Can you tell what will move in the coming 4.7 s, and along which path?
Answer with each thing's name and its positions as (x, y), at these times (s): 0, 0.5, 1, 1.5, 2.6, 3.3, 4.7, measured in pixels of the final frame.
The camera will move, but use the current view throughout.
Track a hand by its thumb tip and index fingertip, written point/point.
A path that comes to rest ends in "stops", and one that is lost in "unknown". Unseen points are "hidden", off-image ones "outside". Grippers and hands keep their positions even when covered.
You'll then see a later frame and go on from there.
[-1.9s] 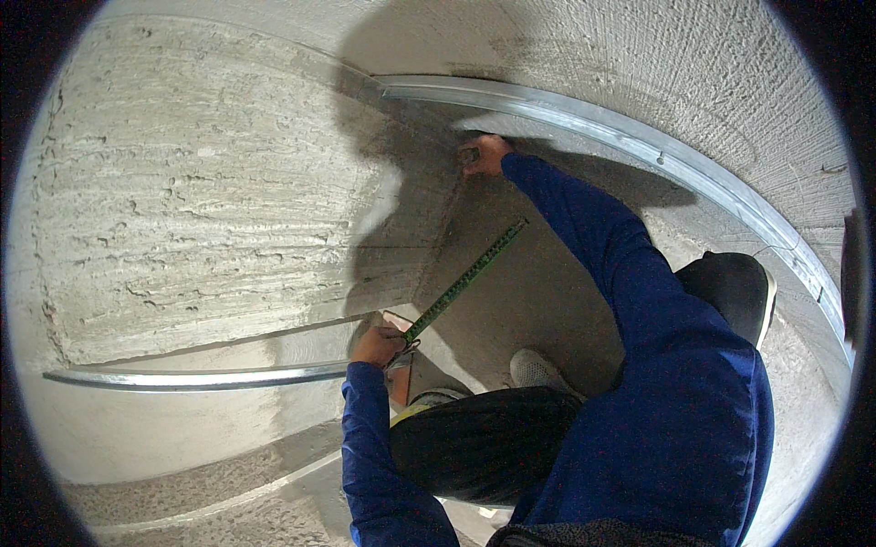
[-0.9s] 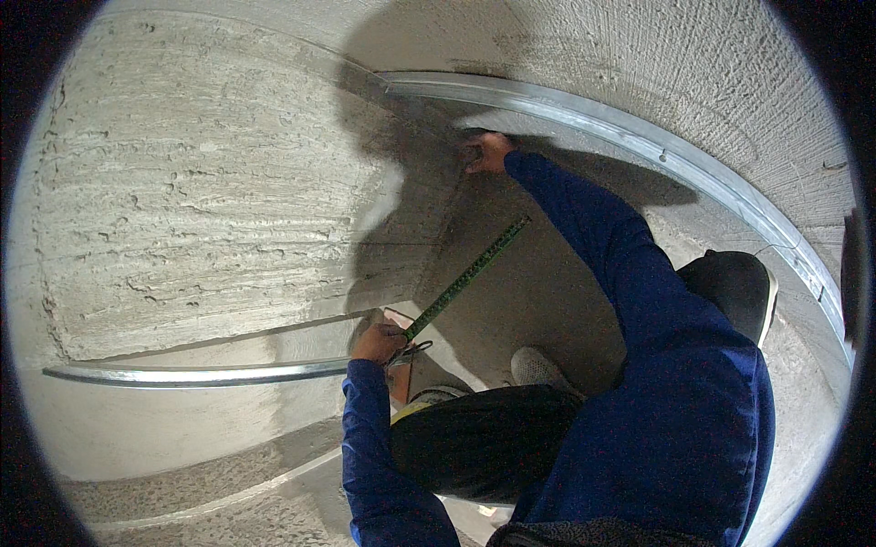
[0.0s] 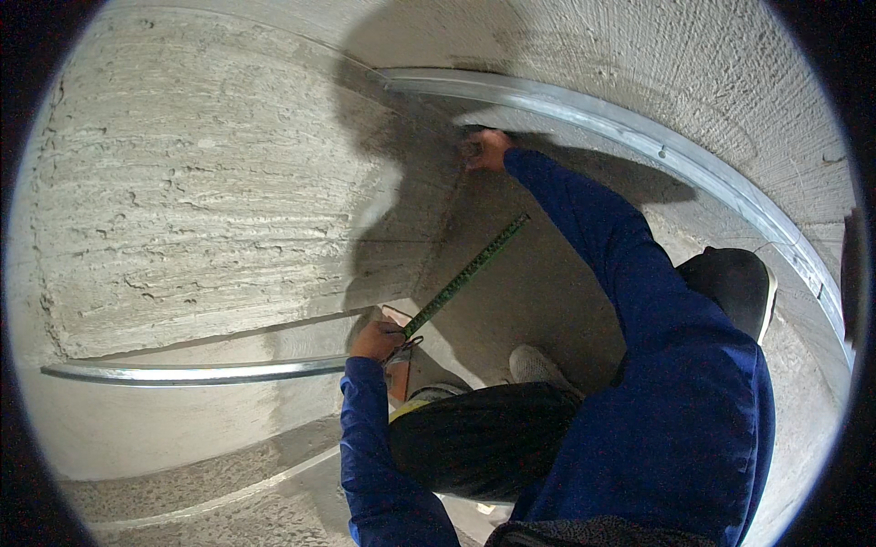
tape measure with green blade: (401, 342) (401, 338) (401, 339) (388, 332) (296, 324) (291, 306) (402, 509)
left hand: (401, 339)/(401, 336) (400, 334)/(400, 331) (399, 334)/(399, 331) (387, 329)/(387, 326) (295, 295)/(297, 302) (295, 276)/(297, 274) (391, 504)/(390, 494)
right hand: (471, 170)/(463, 146) (472, 165)/(464, 142) (468, 165)/(466, 129) (498, 179)/(510, 162) (585, 263)/(589, 256) (587, 267)/(591, 260) (489, 165)/(476, 120)

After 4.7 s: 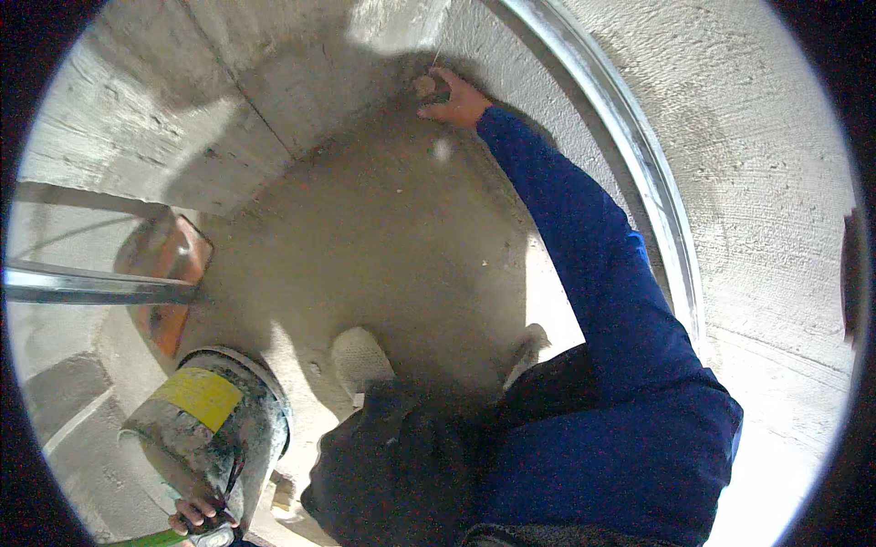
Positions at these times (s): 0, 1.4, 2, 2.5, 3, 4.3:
left hand: (196, 530)/(188, 514) (178, 532)/(174, 530) (175, 516)/(175, 518) (179, 517)/(174, 518) (173, 519)/(178, 521) (174, 520)/(173, 529)
right hand: (420, 116)/(437, 69) (413, 100)/(426, 72) stops

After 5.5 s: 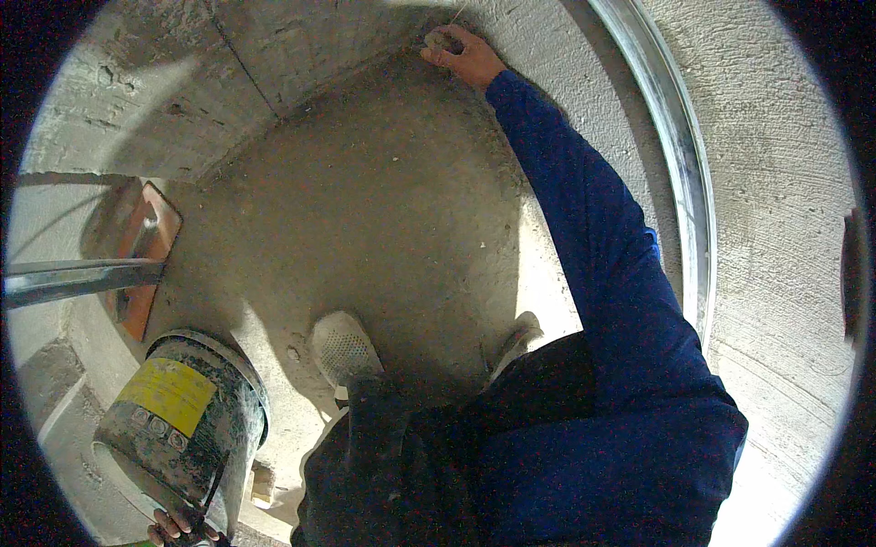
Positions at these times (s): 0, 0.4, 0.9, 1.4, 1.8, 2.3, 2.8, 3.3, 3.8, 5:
tape measure with green blade: (194, 535) (194, 535) (194, 535) (194, 535) (194, 535) (195, 536) (194, 537) (194, 538) (194, 537) (108, 441)
left hand: (161, 520)/(161, 525) (163, 536)/(164, 523) (159, 546)/(163, 520) (161, 542)/(160, 524) (160, 530)/(160, 524) (159, 537)/(164, 526) (162, 531)/(161, 528) (166, 546)/(155, 530) (165, 545)/(154, 523) (75, 406)/(86, 406)
right hand: (421, 57)/(435, 30) (422, 57)/(433, 33) (422, 56)/(434, 32) (422, 57)/(435, 33) (422, 58)/(438, 30) (421, 59)/(435, 31) (421, 57)/(435, 34) (423, 57)/(433, 36) (422, 59)/(435, 34) (441, 223)/(446, 200)

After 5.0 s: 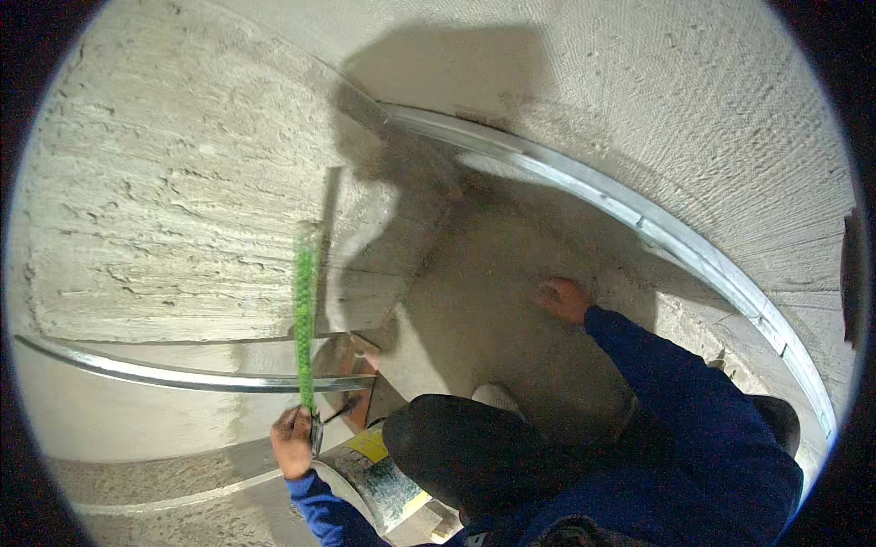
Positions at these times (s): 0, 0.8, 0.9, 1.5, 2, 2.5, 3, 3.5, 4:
tape measure with green blade: (313, 431) (274, 350) (274, 347) (273, 334) (271, 329) (271, 326) stops
left hand: (301, 412)/(307, 418) (278, 320)/(276, 328) (275, 315)/(276, 324) (275, 303)/(275, 313) (275, 299)/(272, 306) (276, 294)/(272, 302) (275, 293)/(274, 298) (275, 289)/(268, 302) (275, 290)/(271, 295)
right hand: (537, 301)/(541, 281) (553, 323)/(560, 316) stops

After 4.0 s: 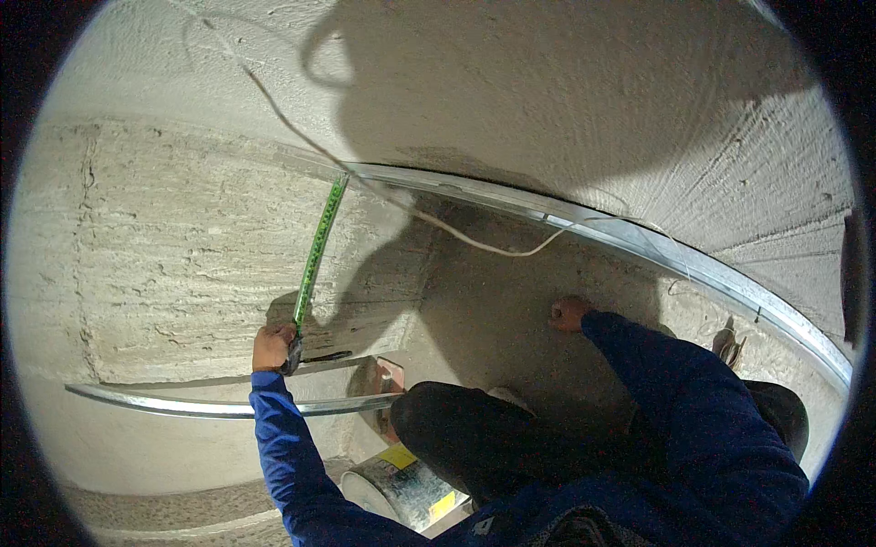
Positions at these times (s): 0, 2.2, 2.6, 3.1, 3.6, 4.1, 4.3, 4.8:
tape measure with green blade: (292, 354) (310, 365) (315, 357) (314, 347) (316, 351) stops
left hand: (292, 328)/(290, 333) (311, 342)/(315, 340) (317, 340)/(320, 334) (317, 328)/(316, 328) (317, 330)/(315, 334) (317, 333)/(318, 334) stops
right hand: (551, 325)/(558, 318) (565, 322)/(575, 313) (570, 316)/(578, 311) (580, 324)/(590, 314) (569, 318)/(584, 312) stops

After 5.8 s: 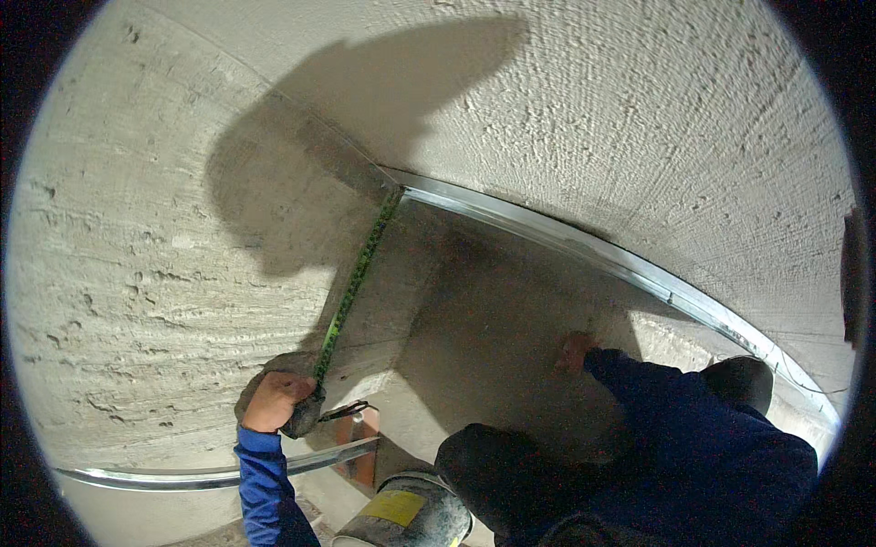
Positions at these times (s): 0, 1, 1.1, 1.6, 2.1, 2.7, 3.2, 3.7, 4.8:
tape measure with green blade: (304, 413) (299, 414) (299, 414) (299, 412) (299, 411) (295, 408) (294, 409) (294, 407) outside
left hand: (310, 390)/(312, 386) (307, 389)/(306, 391) (306, 388)/(306, 389) (308, 385)/(303, 385) (305, 385)/(306, 383) (300, 386)/(299, 383) (299, 385)/(302, 379) (295, 387)/(299, 382) outside

